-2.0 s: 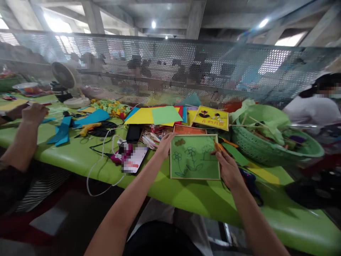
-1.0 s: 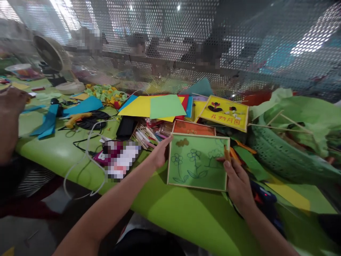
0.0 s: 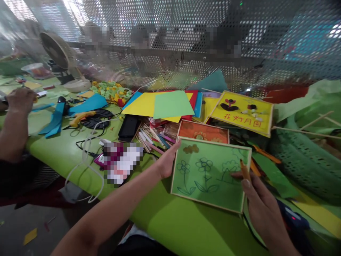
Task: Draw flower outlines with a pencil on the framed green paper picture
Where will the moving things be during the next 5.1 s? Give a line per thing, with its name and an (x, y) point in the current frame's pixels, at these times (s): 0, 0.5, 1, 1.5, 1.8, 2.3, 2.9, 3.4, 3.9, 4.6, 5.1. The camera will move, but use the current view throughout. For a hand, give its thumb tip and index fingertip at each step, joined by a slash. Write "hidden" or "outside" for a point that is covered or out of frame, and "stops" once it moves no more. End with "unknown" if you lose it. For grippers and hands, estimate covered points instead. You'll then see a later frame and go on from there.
orange-yellow pencil: (246, 173) (239, 166) (211, 159) (211, 160) (211, 160) (212, 161) (205, 176) stops
left hand: (181, 140)/(195, 150) (182, 140)/(198, 151) (182, 140)/(200, 153) (183, 141)/(201, 153) (183, 141)/(202, 153) (183, 142)/(202, 153) (183, 140)/(202, 149) stops
right hand: (241, 179)/(232, 175) (236, 169)/(232, 154) (209, 160)/(205, 155) (208, 160)/(204, 155) (209, 160)/(204, 156) (210, 161)/(206, 157) (205, 176)/(200, 171) (202, 177)/(198, 171) stops

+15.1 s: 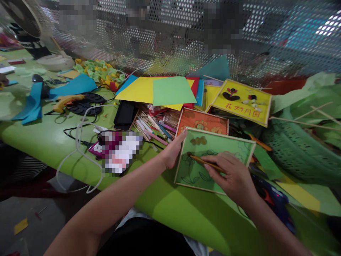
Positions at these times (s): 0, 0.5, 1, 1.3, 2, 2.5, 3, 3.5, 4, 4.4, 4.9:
framed green paper picture with flowers: (213, 161) (209, 161) (191, 177) (188, 183) (198, 185) stops
orange-yellow pencil: (207, 164) (216, 162) (206, 175) (202, 179) (218, 186) (198, 188) stops
left hand: (186, 130)/(207, 141) (183, 129)/(201, 142) (174, 148)/(174, 141) (159, 174)/(157, 152) (168, 197)/(174, 177) (168, 206)/(175, 198) (171, 206)/(175, 198) stops
right hand: (206, 164)/(202, 160) (215, 163)/(210, 158) (211, 178)/(206, 173) (204, 180)/(200, 175) (218, 187)/(214, 183) (196, 187)/(192, 181) (196, 188)/(192, 185) stops

